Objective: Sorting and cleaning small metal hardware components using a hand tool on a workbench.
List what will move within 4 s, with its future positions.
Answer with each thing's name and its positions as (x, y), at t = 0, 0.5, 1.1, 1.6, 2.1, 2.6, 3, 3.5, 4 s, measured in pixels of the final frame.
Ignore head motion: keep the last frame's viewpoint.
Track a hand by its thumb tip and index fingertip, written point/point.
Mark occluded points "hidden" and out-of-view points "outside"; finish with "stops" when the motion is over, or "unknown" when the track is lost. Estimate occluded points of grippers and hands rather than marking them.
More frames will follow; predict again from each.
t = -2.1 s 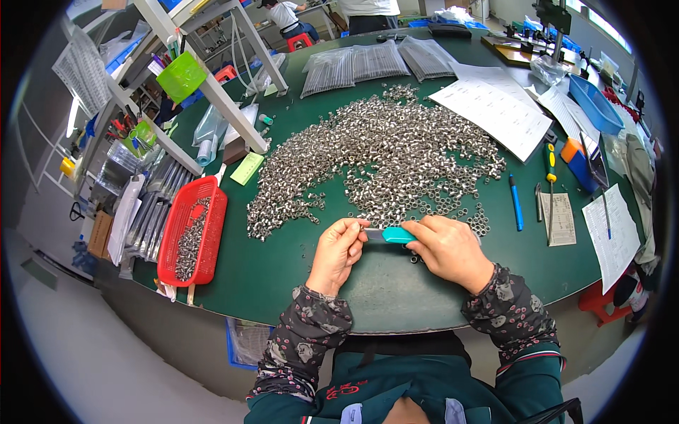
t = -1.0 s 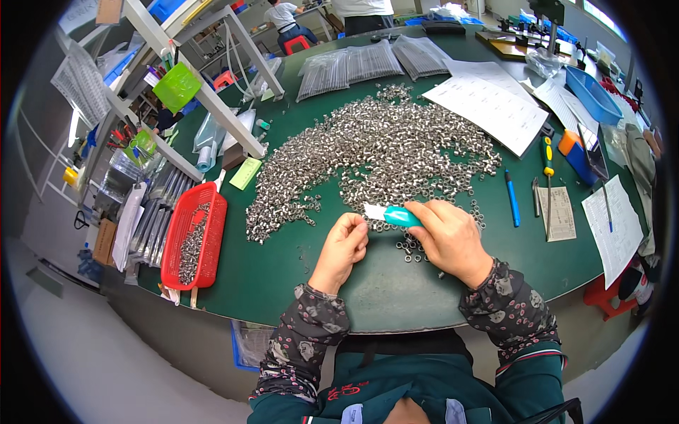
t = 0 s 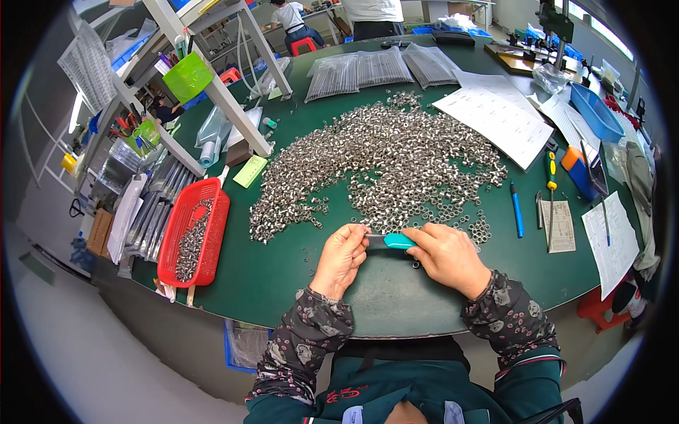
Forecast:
left hand: (357, 226)/(365, 231) (360, 225)/(364, 235) (368, 235)/(368, 243) (364, 230)/(367, 236) (359, 228)/(363, 222) (362, 233)/(365, 228) (361, 231)/(367, 227) (354, 224)/(362, 221) (355, 225)/(363, 222)
right hand: (410, 253)/(407, 237) (414, 254)/(408, 234) (426, 243)/(415, 228) (425, 242)/(415, 224) (413, 250)/(409, 235) (413, 251)/(407, 236) (414, 251)/(409, 227) (412, 263)/(404, 242) (410, 256)/(411, 238)

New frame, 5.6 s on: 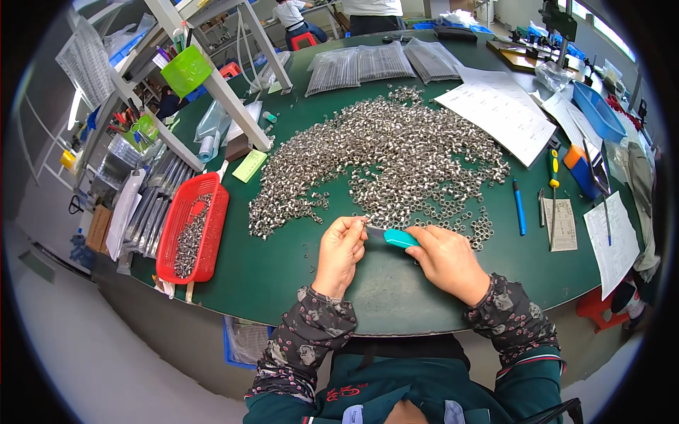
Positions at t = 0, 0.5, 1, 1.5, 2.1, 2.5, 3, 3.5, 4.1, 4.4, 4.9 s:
teal utility knife: (406, 240) (414, 228) (411, 235) (411, 241) (410, 240) (426, 212) (422, 216) (411, 235) stops
left hand: (357, 221)/(364, 220) (356, 220)/(363, 221) (358, 222)/(361, 217) (365, 227)/(368, 221) (362, 227)/(368, 224) (368, 225)/(374, 230) (387, 233)/(388, 232) (360, 224)/(366, 217) (362, 225)/(368, 223) (361, 223)/(369, 226) (360, 222)/(368, 231)
right hand: (409, 253)/(412, 234) (417, 243)/(420, 221) (412, 248)/(414, 229) (413, 253)/(414, 235) (415, 252)/(415, 234) (428, 226)/(430, 202) (426, 230)/(428, 207) (415, 245)/(414, 226) (413, 249)/(412, 234) stops

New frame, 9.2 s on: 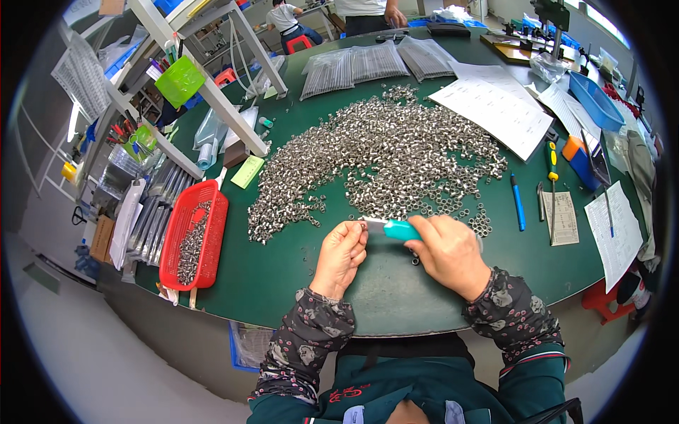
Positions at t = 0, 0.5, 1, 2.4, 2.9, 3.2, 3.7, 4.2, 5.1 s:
teal utility knife: (407, 231) (406, 235) (410, 232) (426, 209) (424, 214) (424, 212) (423, 211) (414, 230) (409, 237)
small metal ring: hidden hidden hidden hidden hidden hidden (408, 250) (368, 223) (367, 228)
left hand: (355, 224)/(364, 225) (357, 226)/(365, 228) (358, 224)/(363, 216) (379, 240)/(378, 244) (405, 260)/(396, 258) (411, 262)/(408, 249) (406, 256)/(405, 247) (360, 226)/(360, 219) (361, 224)/(368, 223)
right hand: (408, 247)/(412, 230) (409, 249)/(413, 230) (410, 244)/(415, 227) (426, 219)/(432, 201) (424, 225)/(430, 206) (424, 223)/(429, 205) (423, 222)/(428, 205) (413, 241)/(417, 224) (410, 247)/(411, 234)

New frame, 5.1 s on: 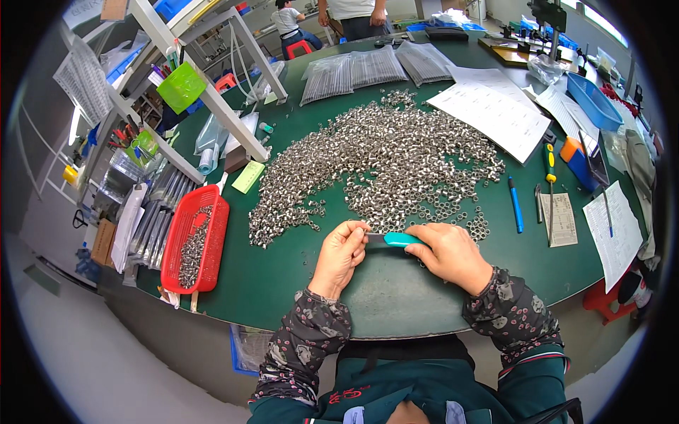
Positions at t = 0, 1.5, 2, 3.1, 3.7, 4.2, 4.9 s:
right hand: (409, 250)/(410, 237) (414, 252)/(412, 231) (415, 247)/(414, 225) (413, 241)/(417, 221) (408, 249)/(411, 233) (412, 242)/(415, 222) (408, 249)/(413, 233)

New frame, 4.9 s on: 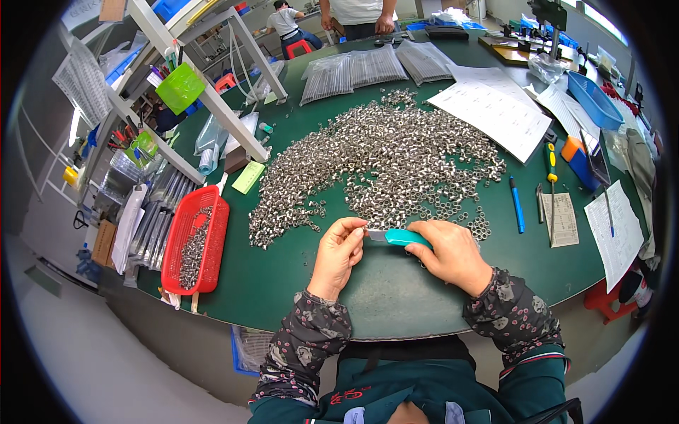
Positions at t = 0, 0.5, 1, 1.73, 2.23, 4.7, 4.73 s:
teal utility knife: (408, 238) (414, 227) (412, 231) (417, 227) (421, 235) (511, 269) (511, 269)
left hand: (360, 231)/(363, 223) (355, 228)/(360, 220) (346, 224)/(355, 222) (290, 231)/(291, 231) (177, 230)/(175, 225) (368, 265)/(371, 247) (368, 266)/(373, 247)
right hand: (409, 249)/(413, 233) (416, 238)/(420, 220) (414, 242)/(418, 225) (421, 237)/(420, 219) (426, 248)/(423, 228) (596, 177)/(619, 167) (594, 175)/(620, 168)

